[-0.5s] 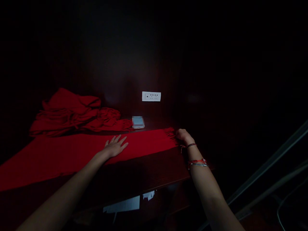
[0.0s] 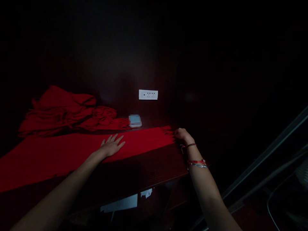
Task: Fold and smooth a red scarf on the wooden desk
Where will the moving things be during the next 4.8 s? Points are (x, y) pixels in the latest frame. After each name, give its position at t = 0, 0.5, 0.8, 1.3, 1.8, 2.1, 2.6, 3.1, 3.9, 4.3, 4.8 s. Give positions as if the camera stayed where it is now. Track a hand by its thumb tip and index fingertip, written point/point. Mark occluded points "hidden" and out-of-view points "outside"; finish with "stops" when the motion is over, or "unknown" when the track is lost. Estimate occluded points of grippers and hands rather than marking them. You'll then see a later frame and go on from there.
red fringed scarf: (87, 150) (89, 149) (86, 148) (89, 152) (96, 150) (120, 141) (124, 142) (122, 143) (115, 147) (115, 145) (116, 145)
right hand: (177, 136)/(175, 136) (170, 135)/(168, 134) (158, 133)/(157, 130) (147, 138)/(146, 134) (145, 131)/(145, 130) (160, 121)/(161, 119) (142, 134)/(141, 129) unknown

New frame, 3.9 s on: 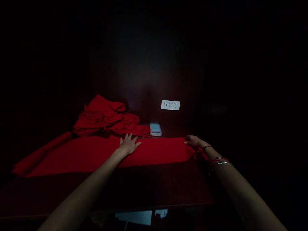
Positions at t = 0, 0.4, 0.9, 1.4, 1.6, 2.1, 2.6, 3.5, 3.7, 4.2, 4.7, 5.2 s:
red fringed scarf: (135, 153) (136, 151) (138, 151) (138, 150) (138, 150) (140, 153) (140, 152) (145, 157) (144, 157) (152, 153) stops
right hand: (185, 144)/(184, 140) (193, 136)/(191, 134) (193, 135)/(192, 133) (196, 133)/(194, 128) (197, 131)/(199, 128) (207, 126)/(208, 126) (197, 130)/(199, 132) (168, 149)/(168, 144) (172, 145)/(172, 140) (170, 140)/(171, 135) (161, 144)/(164, 140) unknown

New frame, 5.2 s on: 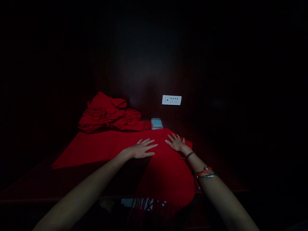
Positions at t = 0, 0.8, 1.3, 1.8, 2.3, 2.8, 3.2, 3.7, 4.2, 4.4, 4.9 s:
red fringed scarf: (154, 148) (152, 147) (152, 146) (149, 146) (149, 147) (148, 147) (148, 148) (149, 147) (148, 148) (147, 148) (147, 146)
left hand: (154, 154)/(157, 144) (153, 155)/(157, 144) (147, 144)/(148, 138) (145, 143)/(146, 138) (151, 150)/(145, 150) (145, 149)/(145, 142) (152, 155)/(153, 144) (150, 149)/(149, 140) (144, 141)/(142, 135) unknown

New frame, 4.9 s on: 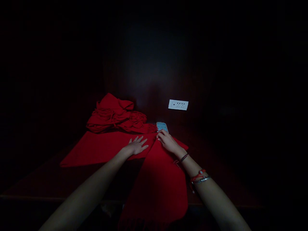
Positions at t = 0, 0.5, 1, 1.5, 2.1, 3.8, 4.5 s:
red fringed scarf: (153, 150) (154, 151) (153, 152) (154, 152) (154, 153) (147, 157) (152, 162)
left hand: (149, 146)/(147, 139) (156, 156)/(149, 154) (152, 153)/(149, 150) unknown
right hand: (159, 140)/(156, 139) (163, 147)/(165, 141) (163, 150)/(165, 142) (162, 150)/(163, 141) (161, 154)/(161, 143) (138, 141)/(136, 139) (159, 145)/(163, 133)

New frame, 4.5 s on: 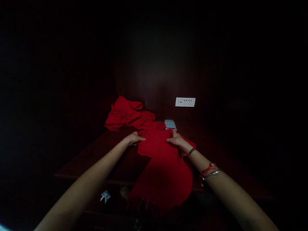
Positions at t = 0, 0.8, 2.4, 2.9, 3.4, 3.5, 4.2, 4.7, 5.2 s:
red fringed scarf: (161, 155) (162, 158) (176, 159) (161, 148) (162, 151) stops
left hand: (145, 139)/(141, 136) (138, 132)/(138, 132) (168, 132)/(169, 132) (151, 140)/(151, 135) (169, 143)/(167, 136) (168, 143)/(167, 137) (142, 131)/(144, 130) (149, 134)/(149, 130) (148, 134)/(146, 129)
right hand: (167, 140)/(171, 129) (139, 150)/(144, 134) (245, 138)/(246, 134) (229, 132)/(232, 126) (191, 143)/(190, 134) (182, 147)/(182, 138) (169, 134)/(170, 133) (185, 137)/(185, 139) (185, 136)/(184, 138)

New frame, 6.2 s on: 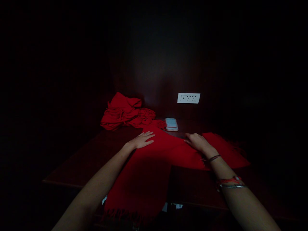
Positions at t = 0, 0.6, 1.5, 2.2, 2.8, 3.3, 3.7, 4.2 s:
right hand: (185, 140)/(186, 138) (171, 158)/(167, 144) unknown

